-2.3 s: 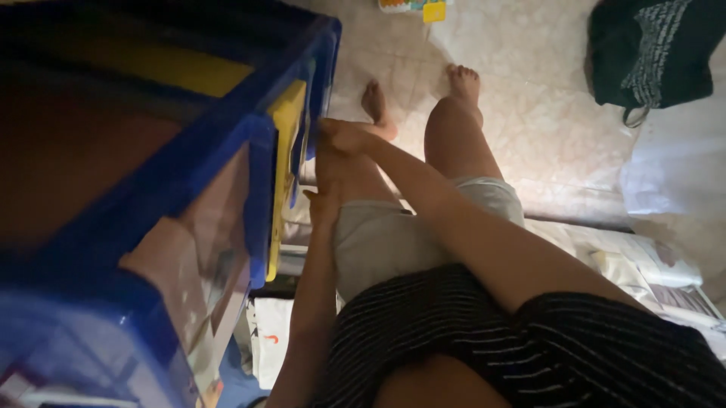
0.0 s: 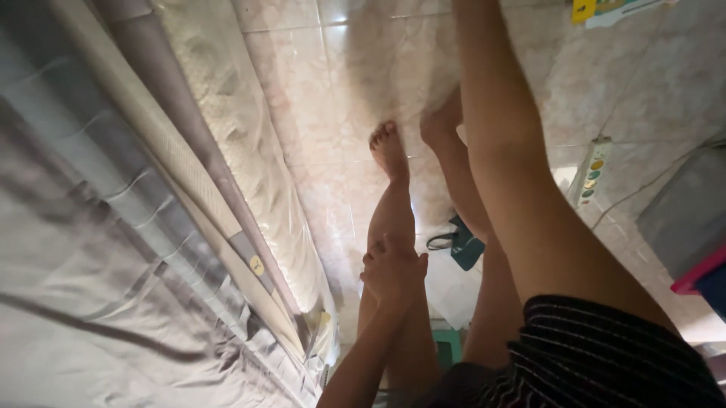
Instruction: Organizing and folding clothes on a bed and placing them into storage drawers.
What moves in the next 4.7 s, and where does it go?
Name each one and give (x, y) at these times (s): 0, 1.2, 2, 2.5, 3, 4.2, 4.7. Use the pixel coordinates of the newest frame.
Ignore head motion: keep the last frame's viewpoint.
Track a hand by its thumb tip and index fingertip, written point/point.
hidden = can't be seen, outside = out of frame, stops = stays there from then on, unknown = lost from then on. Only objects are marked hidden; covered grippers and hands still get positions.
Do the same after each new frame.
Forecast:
white T-shirt with red rose print: hidden (368, 44) (378, 186) (366, 170) (372, 169) (396, 133) (397, 170)
black T-shirt with white tag: hidden hidden (388, 64) (388, 64) hidden (403, 183) (407, 215)
left hand: (426, 258)/(383, 234) (430, 272)/(389, 247) (401, 221)/(397, 217) (381, 192)/(385, 188) (384, 192)/(387, 190) (396, 197)/(395, 185) (404, 229)/(399, 219)
right hand: outside (418, 49)/(419, 37) (412, 242)/(400, 225) unknown

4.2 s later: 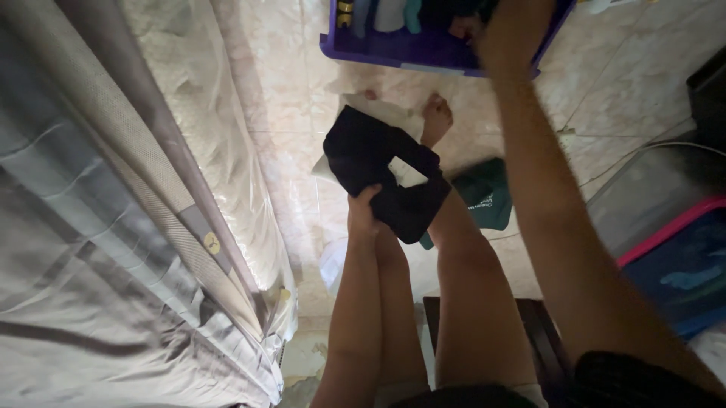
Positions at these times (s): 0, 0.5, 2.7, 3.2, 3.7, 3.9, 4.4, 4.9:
white T-shirt with red rose print: (380, 113) (380, 156) hidden hidden hidden hidden hidden hidden
black T-shirt with white tag: (383, 170) (382, 235) hidden hidden hidden hidden hidden hidden
stack of folded colorful T-shirts: (397, 16) (397, 16) (416, 17) (424, 21) (431, 15) (434, 19) (436, 15) (438, 0)
light teal T-shirt: hidden hidden hidden hidden hidden (489, 53) (502, 41) (489, 29)
left hand: (376, 186)/(374, 171) (383, 222)/(377, 209) (408, 39)/(405, 29) outside outside outside outside outside
right hand: (468, 21)/outside (473, 190)/(485, 179) unknown

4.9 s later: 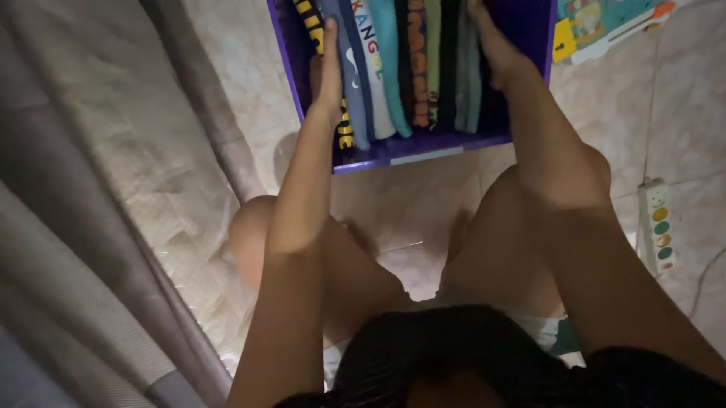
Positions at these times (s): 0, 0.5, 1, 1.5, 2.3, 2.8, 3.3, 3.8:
stack of folded colorful T-shirts: (403, 70) (425, 58) (434, 1) outside outside outside outside outside
light teal T-shirt: (472, 79) (526, 55) outside outside hidden hidden hidden hidden
left hand: (328, 23)/(360, 40) (340, 15)/(323, 18) (313, 11)/outside (314, 8)/outside outside outside outside outside
right hand: (473, 4)/(477, 15) outside outside outside outside outside outside outside

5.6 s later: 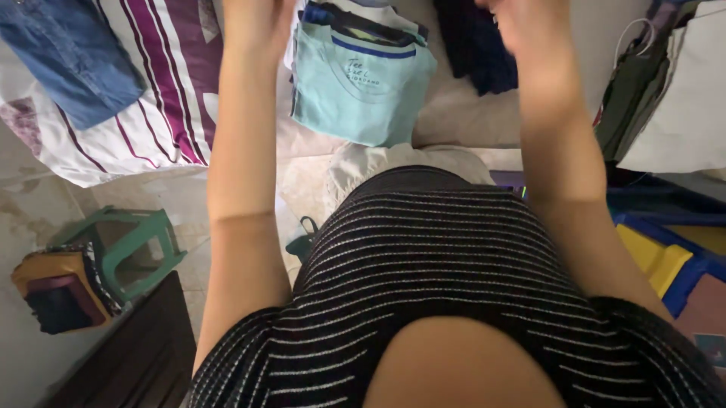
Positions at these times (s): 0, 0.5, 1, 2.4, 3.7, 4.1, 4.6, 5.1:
black T-shirt with white tag: (459, 28) (459, 28) (459, 28) (459, 28) outside outside outside outside
small navy garment: (492, 62) (492, 62) (492, 62) (492, 62) (536, 70) (542, 89) stops
right hand: outside (401, 126)/(405, 139) (405, 131)/(398, 132) outside (530, 83)/(569, 66) (470, 46)/(481, 48) (516, 20)/(524, 28) (506, 23)/(478, 43)

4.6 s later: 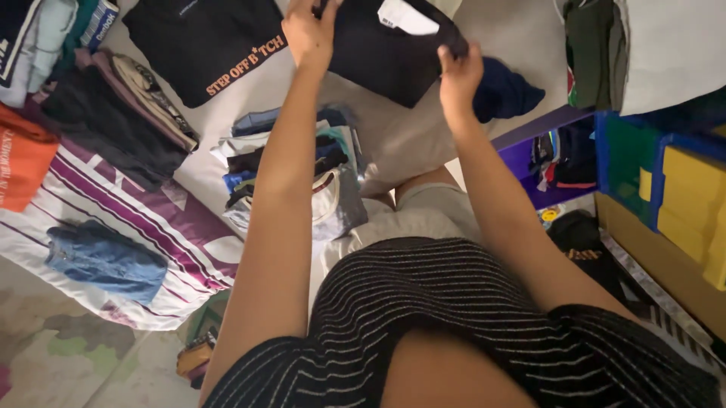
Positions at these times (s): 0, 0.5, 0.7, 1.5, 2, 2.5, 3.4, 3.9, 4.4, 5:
yellow plastic drawer: (690, 213) (690, 213) (690, 213) (690, 213) (690, 213) (690, 213) hidden hidden hidden (664, 258)
black T-shirt with white tag: (386, 43) (381, 41) (386, 45) (194, 264) (232, 220) (219, 232) stops
stack of folded black, pink and beige garments: (123, 119) (123, 119) (123, 119) hidden hidden (167, 140) (93, 97) (462, 11) (433, 47) (436, 62)
left hand: (339, 3)/(322, 3) (334, 11)/(298, 25) (349, 36)/(324, 28) (231, 290)/(204, 292) (284, 237)/(265, 244) (166, 155)/(188, 144) (94, 169)/(78, 142) (445, 124)/(443, 90) (423, 122)/(420, 119) (431, 106)/(439, 101)
right hand: (435, 49)/(448, 50) (428, 47)/(415, 67) (433, 51)/(407, 68) (181, 251)/(156, 221) (256, 285)/(234, 280) (304, 268)/(290, 246) (589, 253)/(601, 248) unknown

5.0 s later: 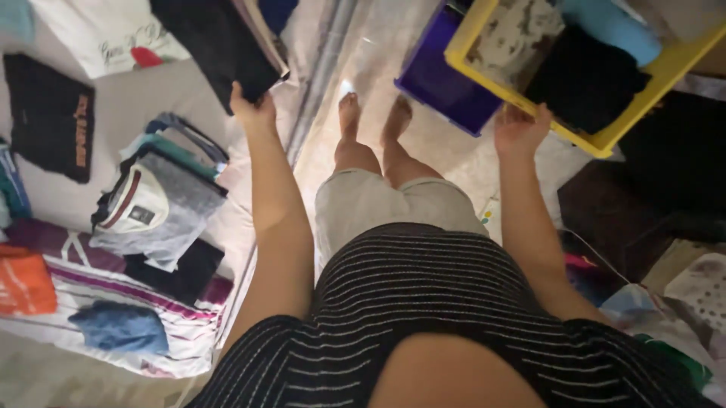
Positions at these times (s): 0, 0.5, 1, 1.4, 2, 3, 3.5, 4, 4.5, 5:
yellow plastic drawer: (584, 62) (552, 75) stops
stack of folded black, pink and beige garments: (227, 45) (237, 47) (222, 38) (187, 19) (306, 95) (400, 76) (398, 77) (414, 73) (551, 31) (518, 33)
black, white and orange patterned garment: hidden hidden hidden (261, 41) (237, 45) stops
white patterned cloth: (513, 40) (513, 40) (513, 40) (513, 40) (513, 40) (498, 42) (505, 43) (498, 55) (611, 125) (598, 150)
left hand: (233, 80)/(242, 72) (227, 66)/(251, 69) (211, 49)/(228, 36) (181, 36)/(194, 20) (292, 154)/(280, 123) (387, 128)/(392, 108) (387, 130)/(390, 112) (398, 126)/(406, 105) (519, 65)/(533, 45) (506, 56)/(483, 49)
right hand: (548, 103)/(530, 100) (419, 102)/(401, 110) (388, 104)/(372, 108) (321, 86)/(307, 93) (328, 98)/(323, 80) (497, 16)/outside (520, 26)/(519, 12) (522, 60)/(519, 40) (629, 146)/(647, 143) (608, 173)/(625, 170)

